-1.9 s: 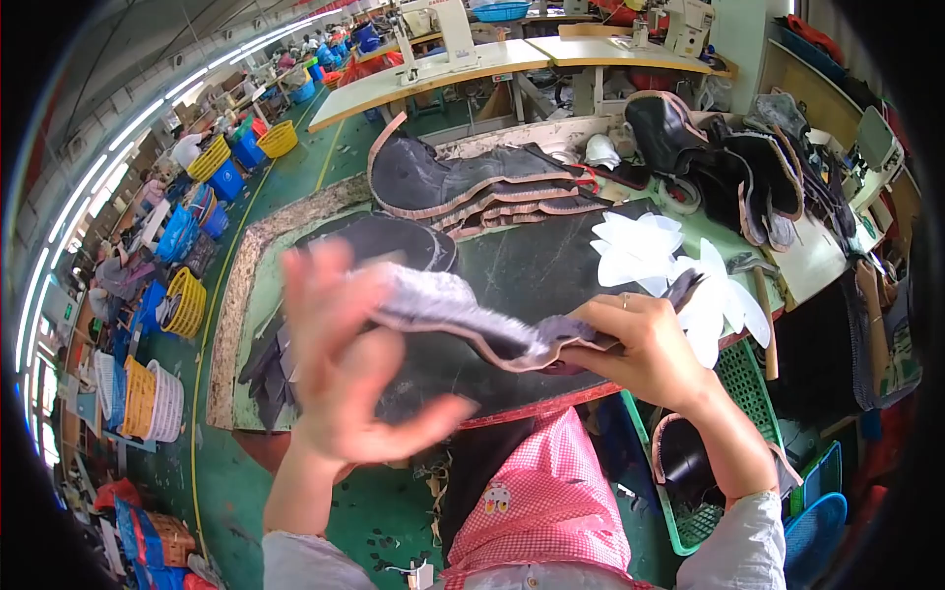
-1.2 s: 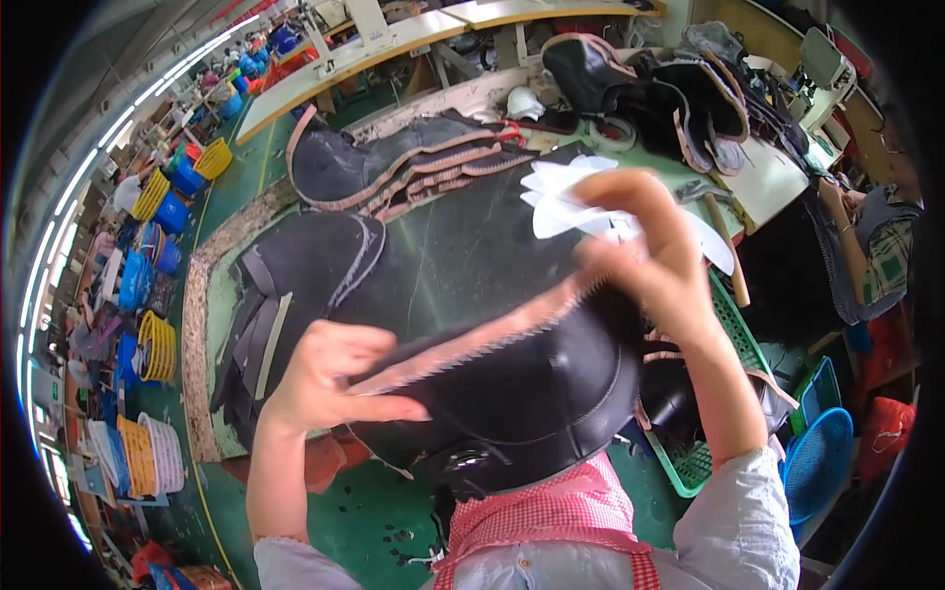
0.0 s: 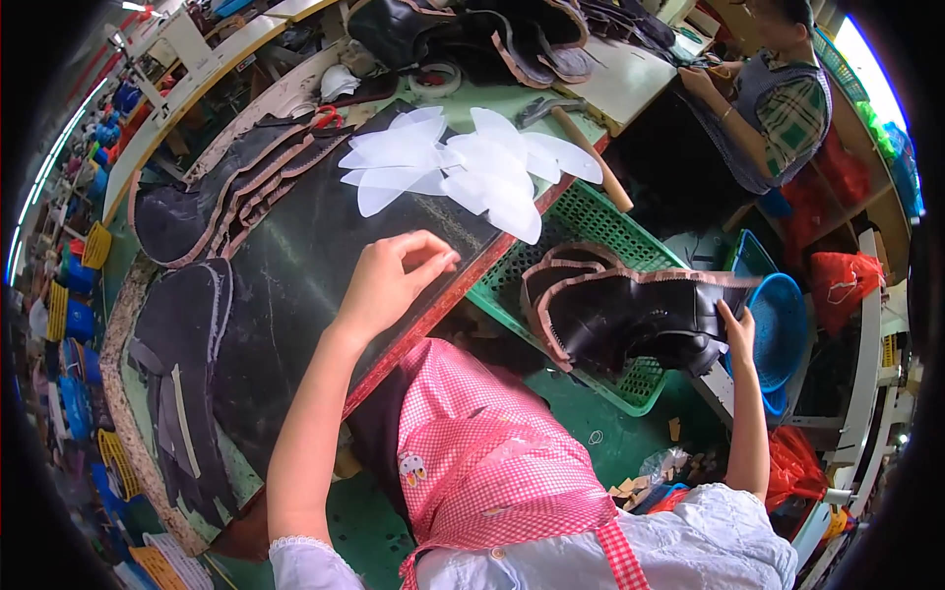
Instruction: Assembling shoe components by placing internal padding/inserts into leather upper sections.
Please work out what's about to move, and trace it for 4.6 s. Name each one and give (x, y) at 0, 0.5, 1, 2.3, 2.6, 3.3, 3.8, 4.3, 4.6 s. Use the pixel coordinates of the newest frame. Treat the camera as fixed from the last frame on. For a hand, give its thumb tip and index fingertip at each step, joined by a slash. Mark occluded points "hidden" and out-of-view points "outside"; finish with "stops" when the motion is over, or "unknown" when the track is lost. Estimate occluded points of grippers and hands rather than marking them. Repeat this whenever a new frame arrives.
black leather boot upper with tan edging: (635, 317) (584, 306) stops
black leather boot upper with tan edging: (214, 189) (214, 189) (214, 189) (208, 198) (270, 287) (286, 329) (276, 339) stops
white notched heel insert: hidden (504, 201) (500, 192) (486, 155) (471, 156) (420, 230) (358, 301) (373, 332) (362, 328)
left hand: (446, 258)/(447, 258) (460, 226)/(447, 163) (496, 246)/(509, 204) (193, 196)/(193, 176) (268, 316)/(269, 283) (382, 320)/(370, 268) (315, 320)/(323, 335) (336, 360)/(320, 369) (372, 376)/(353, 318)
right hand: (719, 304)/(725, 308) (533, 238)/(507, 189) (498, 178)/(511, 179) (516, 164)/(506, 117) (493, 179)/(474, 170) (429, 219)/(416, 220) (392, 270)/(405, 275) (414, 313)/(440, 304) (412, 359)/(371, 324)

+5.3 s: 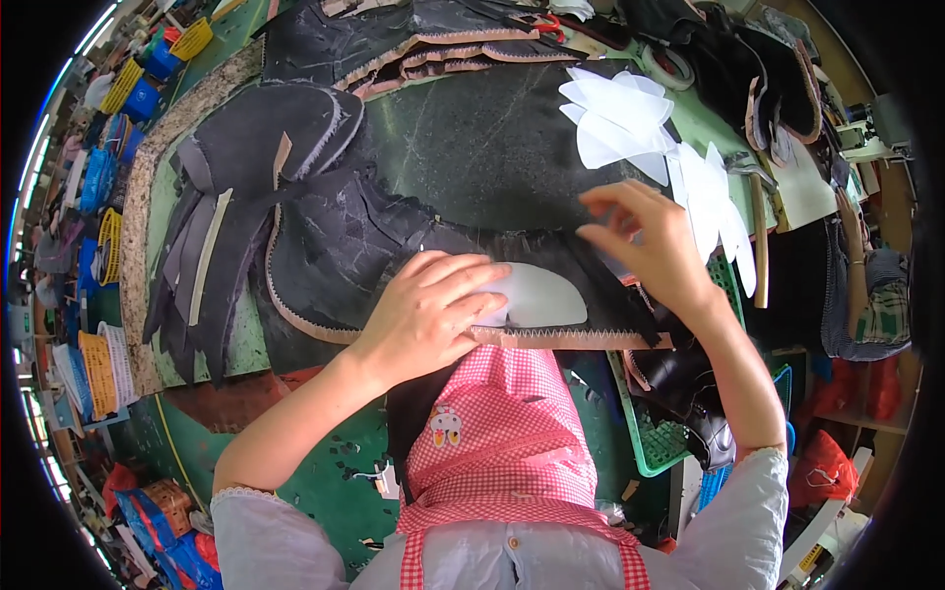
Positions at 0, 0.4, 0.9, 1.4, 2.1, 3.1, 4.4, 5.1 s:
black leather boot upper with tan edging: (421, 251) (407, 246) (415, 254) (382, 253) (407, 262) (410, 210) (410, 210) (398, 202)
white notched heel insert: (529, 296) (520, 298) (500, 301) (500, 301) (493, 289) (497, 178) (497, 178) (512, 157)
white curved toe insert: hidden hidden hidden hidden (612, 115) (606, 98) (320, 295) (308, 278)
left hand: (480, 335)/(496, 304) (483, 340)/(491, 301) (442, 265)/(439, 224) (447, 269)/(434, 248) (440, 296)/(417, 234) (620, 184)/(620, 144) (293, 269)/(293, 280) (479, 206)/(469, 170)
right hand: (591, 235)/(593, 207) (572, 243)/(573, 231) (584, 267)/(574, 243) (458, 220)/(457, 214) (673, 167)/(680, 196) (626, 115)/(628, 118) (362, 288)/(364, 254) (420, 355)/(407, 336)

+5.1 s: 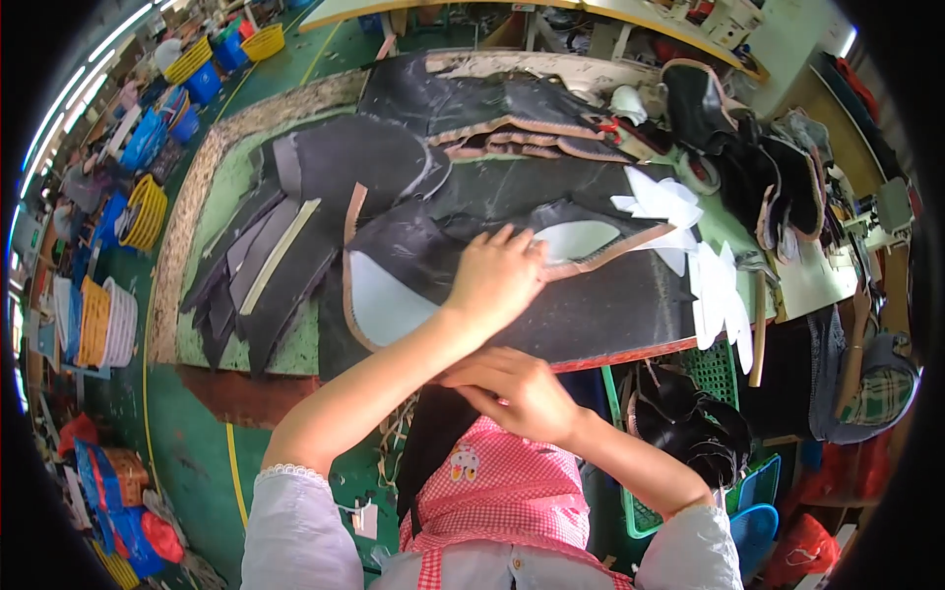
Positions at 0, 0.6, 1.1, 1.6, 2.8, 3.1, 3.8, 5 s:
black leather boot upper with tan edging: (472, 258) (562, 246) (583, 357) (543, 428) (537, 492) (532, 485) (511, 453) (509, 469)
white curved toe insert: (387, 302) (500, 400) hidden hidden hidden hidden hidden hidden
dark fur-backed boot lining: (332, 192) (332, 192) (332, 192) (334, 199) (490, 300) (492, 302) (576, 314) (603, 353)
left hand: (541, 276)/(538, 244) (580, 246)/(573, 213) (411, 244)/(404, 189) (388, 198)/(358, 162) (489, 344)/(494, 289) (369, 304)/(347, 284) (438, 378)/(459, 348) (430, 414)/(427, 397)
right hand: (471, 389)/(465, 371) (609, 308)/(608, 266) (645, 330)/(645, 328) (547, 387)/(549, 371) (576, 456)/(577, 435) (550, 438)/(556, 421) (521, 402)/(539, 373) (593, 421)/(624, 404)

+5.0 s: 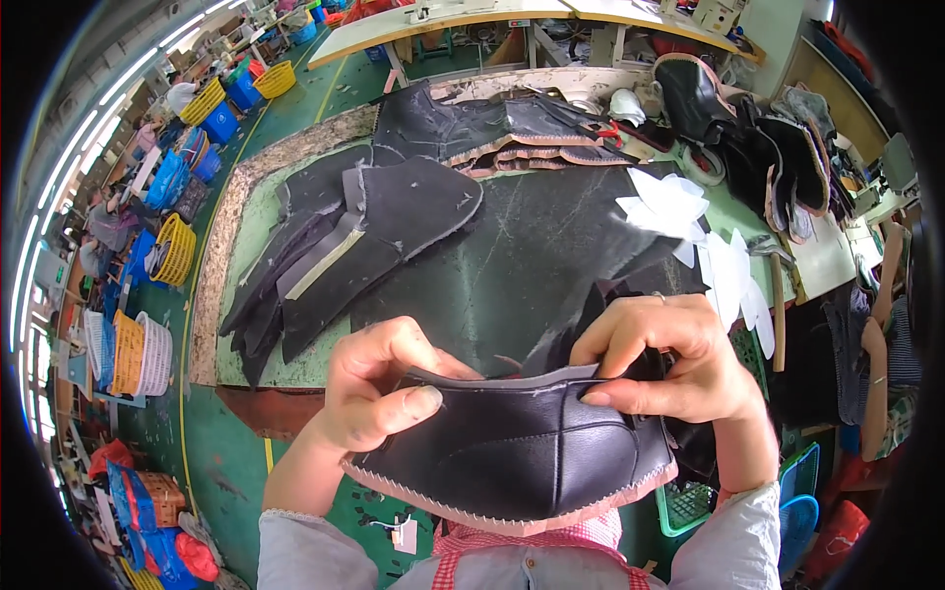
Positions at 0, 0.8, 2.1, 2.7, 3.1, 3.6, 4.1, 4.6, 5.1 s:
black leather boot upper with tan edging: (517, 450) (519, 464) (571, 467) (605, 447) (571, 466) (539, 434) (535, 215) (512, 317) (511, 276)
dark fur-backed boot lining: (591, 332) (613, 325) (637, 373) (666, 350) (652, 372) (610, 343) (614, 183) (535, 269) (518, 240)
left hand: (437, 394)/(435, 379) (486, 437)/(511, 387) (578, 423)/(569, 394) (611, 381)/(576, 373) (587, 398)/(542, 390) (565, 368)/(527, 365) (420, 235)/(441, 215) (416, 283)/(398, 280) (417, 234)/(390, 210)
right hand: (589, 398)/(617, 379) (643, 418)/(643, 383) (669, 400)/(681, 361) (662, 367)/(696, 355) (662, 381)/(667, 304) (625, 368)/(626, 352) (667, 249)/(656, 219) (556, 314)/(543, 291) (538, 204)/(541, 169)

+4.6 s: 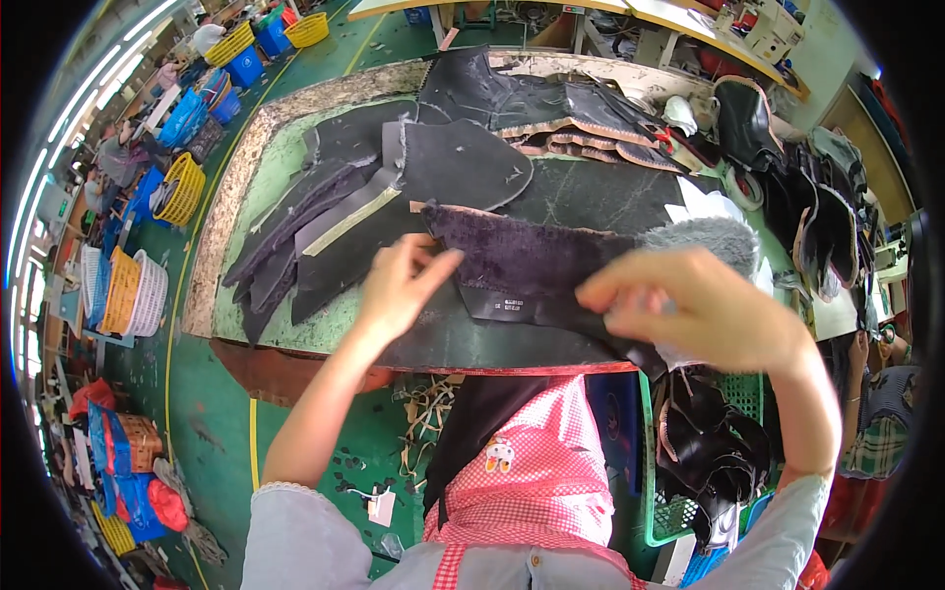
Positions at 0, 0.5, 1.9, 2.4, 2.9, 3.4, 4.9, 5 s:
black leather boot upper with tan edging: (546, 307) (561, 266) (558, 255) (533, 285) (552, 338) (588, 176) (628, 334) (634, 316)
dark fur-backed boot lining: (583, 263) (579, 232) (569, 224) (540, 232) (538, 284) hidden hidden hidden
left hand: (452, 255)/(430, 249) (469, 204)/(442, 173) (581, 346)/(599, 300) (548, 223)/(530, 192) (540, 363)/(576, 282) (536, 245)/(559, 221) (567, 243)/(584, 226) (548, 256)/(589, 259)
right hand: (617, 318)/(602, 291) (598, 196)/(605, 162) (600, 286)/(600, 237) (602, 267)/(595, 225) (646, 308)/(663, 262) (642, 332)/(648, 275) (679, 408)/(642, 336) (668, 381)/(642, 317)

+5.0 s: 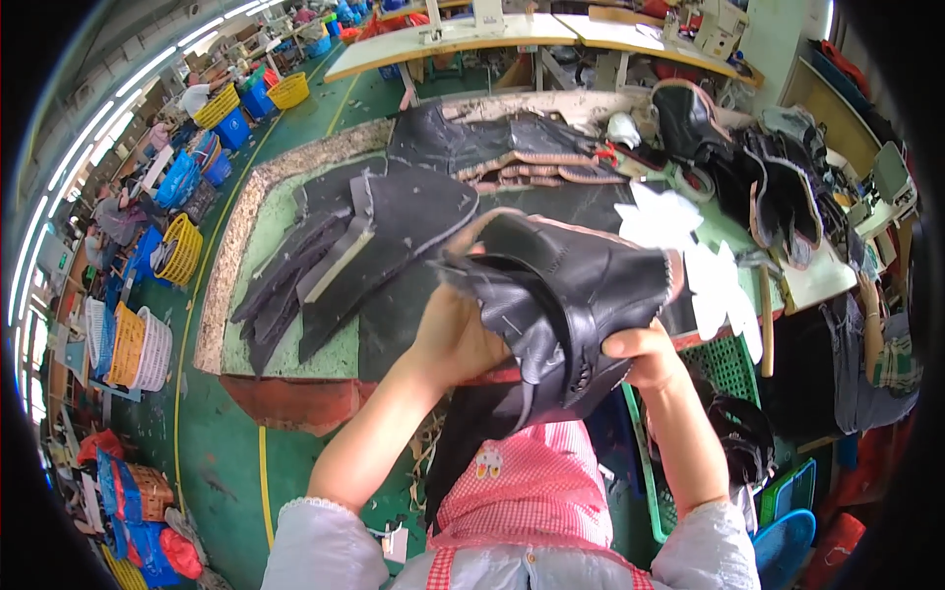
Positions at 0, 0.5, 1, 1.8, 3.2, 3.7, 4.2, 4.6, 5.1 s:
black leather boot upper with tan edging: (569, 302) (497, 351) (531, 442) (540, 445) (741, 489) (707, 539) (757, 508) (739, 489) (742, 454)
dark fur-backed boot lining: hidden hidden hidden hidden hidden hidden hidden (706, 557) (683, 499)
left hand: (486, 265)/(525, 263) (498, 295)/(495, 279) (520, 381)/(484, 360) (504, 384)/(488, 367) (677, 522)/(683, 513) (652, 575)/(657, 566) (672, 521)/(690, 520) (722, 467)/(721, 458) (727, 437)/(725, 408)
right hand: (608, 353)/(577, 303) (629, 478)/(621, 434) (555, 326)/(565, 329) (574, 363)/(562, 350) (821, 446)/(823, 433) (781, 499)/(763, 534) (768, 531)/(782, 504) (766, 493)/(769, 480) (759, 476)/(775, 457)

